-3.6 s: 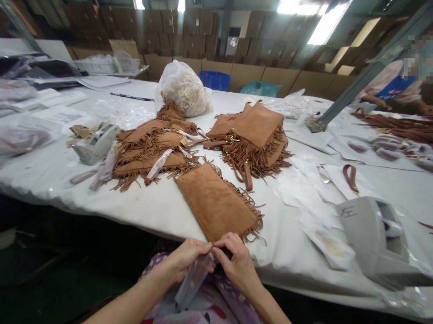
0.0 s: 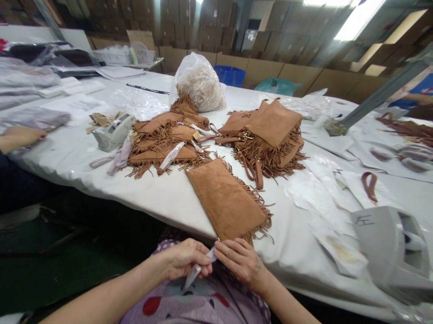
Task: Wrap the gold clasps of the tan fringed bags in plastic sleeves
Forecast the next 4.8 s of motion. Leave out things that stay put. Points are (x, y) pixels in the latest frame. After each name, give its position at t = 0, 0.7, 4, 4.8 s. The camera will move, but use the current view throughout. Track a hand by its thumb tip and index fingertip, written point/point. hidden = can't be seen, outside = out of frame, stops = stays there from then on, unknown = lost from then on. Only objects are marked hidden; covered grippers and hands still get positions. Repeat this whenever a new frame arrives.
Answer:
translucent plastic sleeve: (200, 268) (197, 263) (208, 271) (213, 252)
left hand: (213, 258)/(209, 255) (211, 258)/(206, 259) (217, 257)/(217, 259) (211, 253)/(214, 260)
right hand: (227, 260)/(214, 252) (216, 249)/(212, 248) unknown

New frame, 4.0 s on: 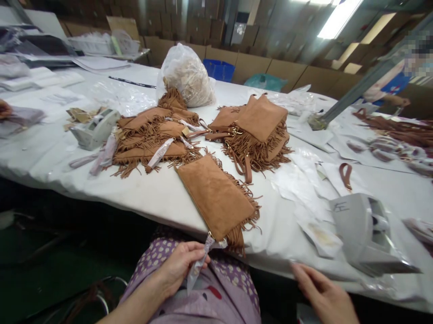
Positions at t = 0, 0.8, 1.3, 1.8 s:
translucent plastic sleeve: (199, 264) (203, 245) stops
left hand: (208, 250)/(208, 251) (202, 246)/(205, 253) (203, 245)/(205, 246) (202, 242)/(202, 247)

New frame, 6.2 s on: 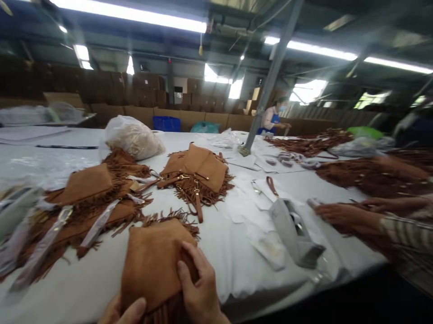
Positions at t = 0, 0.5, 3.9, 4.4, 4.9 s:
tan fringed suede bag: (157, 265) (172, 239) (180, 224) (174, 227) (172, 229)
translucent plastic sleeve: hidden hidden (237, 219) (179, 308) outside
right hand: (181, 263)/(181, 242) (281, 260)/(283, 250) (233, 226)/(237, 233) (179, 314)/outside outside

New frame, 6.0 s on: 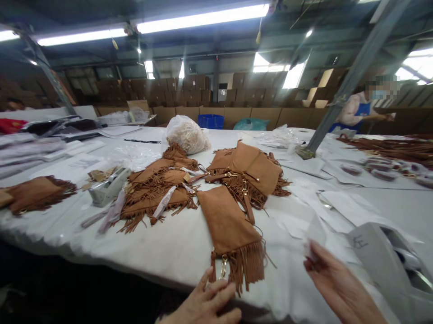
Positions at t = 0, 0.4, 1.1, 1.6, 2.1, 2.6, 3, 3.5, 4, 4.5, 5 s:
tan fringed suede bag: (227, 225) (229, 225) (229, 222) (229, 222) (229, 219) (228, 222) (224, 219) (223, 222) (216, 229) stops
translucent plastic sleeve: (314, 234) (282, 259) (275, 243) (275, 240) (265, 242) (261, 237) (253, 230) (234, 287) (179, 303) (179, 301) (183, 309)
left hand: (227, 312)/(237, 309) (238, 300)/(244, 302) (240, 265)/(247, 261) (242, 264)/(250, 260) (244, 250)/(248, 258) (230, 266)/(234, 260) (227, 254)/(227, 260) (203, 249)/(204, 244) (186, 289)/(187, 309) (192, 268)/(196, 282) (197, 279)/(194, 294)
right hand: (307, 242)/(309, 246) (273, 265)/(276, 269) (272, 246)/(270, 251) (272, 245)/(266, 250) (262, 242)/(257, 248) (252, 240)/(248, 243) (230, 253)/(227, 254) (219, 266)/(213, 258) (206, 261)/(207, 264) (197, 257)/(203, 253) (196, 263)/(200, 254)

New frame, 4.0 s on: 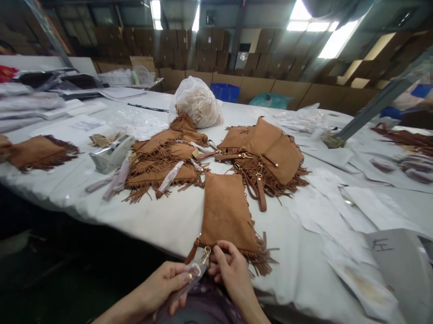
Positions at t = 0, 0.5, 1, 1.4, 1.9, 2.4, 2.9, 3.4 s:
tan fringed suede bag: (228, 214) (226, 214) (225, 215) (222, 215) (219, 218) stops
translucent plastic sleeve: (186, 283) (186, 280) (190, 288) (181, 291) (171, 293) (171, 280) (170, 280) (174, 275)
left hand: (194, 272)/(194, 288) (201, 252)/(203, 264) (206, 263)/(201, 274) (200, 249)/(201, 258) (194, 246)/(193, 253) (194, 240)/(189, 254) (184, 255)/(182, 273) (189, 249)/(184, 261)
right hand: (215, 246)/(214, 246) (207, 241)/(211, 236) (205, 246)/(209, 237) (212, 248)/(210, 243) (200, 252)/(193, 236) (191, 254)/(192, 267) (194, 239)/(194, 266) (185, 248)/(189, 263)

